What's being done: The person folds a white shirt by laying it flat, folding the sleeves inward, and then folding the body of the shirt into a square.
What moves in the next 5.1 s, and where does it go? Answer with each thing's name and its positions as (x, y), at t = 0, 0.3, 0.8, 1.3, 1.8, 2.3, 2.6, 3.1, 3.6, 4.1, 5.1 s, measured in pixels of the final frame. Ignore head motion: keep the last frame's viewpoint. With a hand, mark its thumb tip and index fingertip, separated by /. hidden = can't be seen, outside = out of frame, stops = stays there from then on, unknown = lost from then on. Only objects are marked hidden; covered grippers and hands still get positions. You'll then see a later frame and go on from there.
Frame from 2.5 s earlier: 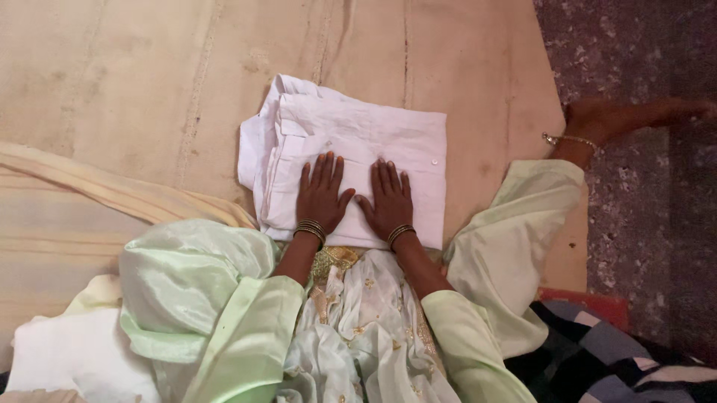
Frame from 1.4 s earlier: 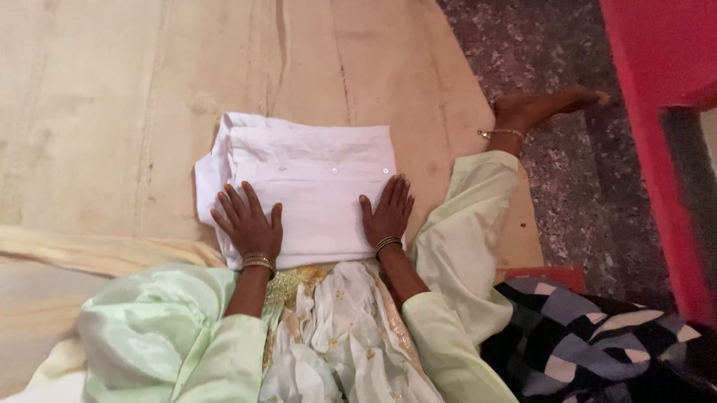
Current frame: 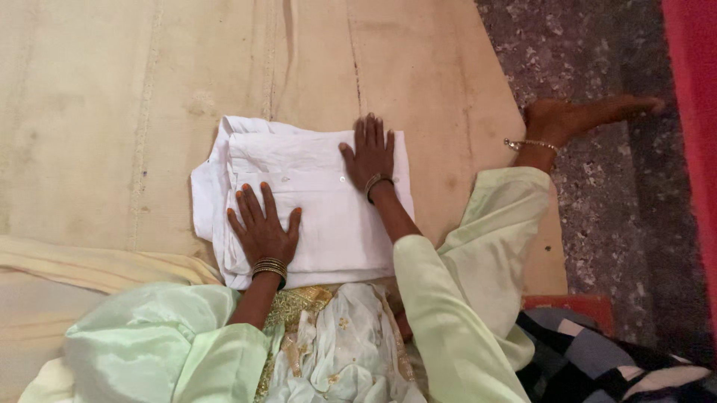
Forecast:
left hand: (297, 209)/(261, 183) (297, 212)/(261, 185) (295, 210)/(260, 183) (296, 209)/(261, 182) (294, 207)/(260, 182) (294, 206)/(263, 183) (294, 207)/(262, 182) (295, 211)/(263, 184) (294, 211)/(264, 185) (294, 214)/(264, 188) (331, 244)/(322, 212)
right hand: (343, 145)/(363, 119) (335, 180)/(348, 148) (283, 175)/(290, 139) (251, 148)/(261, 118) (230, 166)/(232, 129) (252, 164)/(248, 131) (255, 155)/(253, 125) (324, 250)/(337, 211) (337, 175)/(355, 145) (352, 222)/(386, 199) (332, 247)/(336, 213)

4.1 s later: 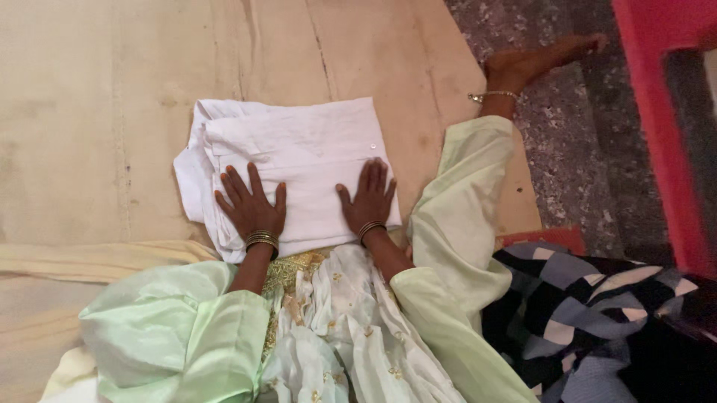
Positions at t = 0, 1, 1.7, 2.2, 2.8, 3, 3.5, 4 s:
left hand: (281, 184)/(249, 163) (321, 210)/(308, 180) (326, 218)/(299, 185) (304, 202)/(269, 173) (290, 196)/(256, 169) (295, 210)/(261, 183) (217, 206)/(197, 202) (226, 191)/(214, 187)
right hand: (338, 187)/(367, 161) (322, 212)/(322, 180) (319, 202)/(327, 168) (305, 205)/(311, 171) (291, 202)/(288, 168) (296, 217)/(294, 185) (302, 216)/(309, 183) (247, 228)/(234, 194)

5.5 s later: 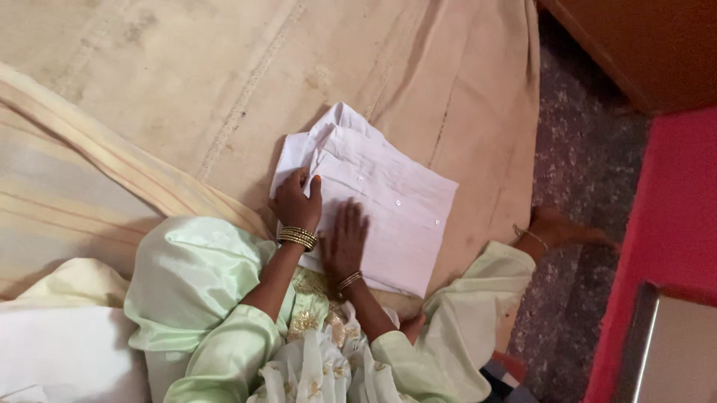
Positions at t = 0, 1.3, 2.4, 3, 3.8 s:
white button-up shirt: (370, 201) (394, 216) stops
left hand: (316, 177)/(307, 170) (371, 227)/(359, 190) (398, 217)/(394, 183) (401, 193)/(401, 160) (366, 211)/(361, 177)
right hand: (321, 234)/(340, 206) (435, 250)/(465, 247) (410, 235)/(437, 214) (415, 194)/(440, 176) (449, 247)/(475, 246)

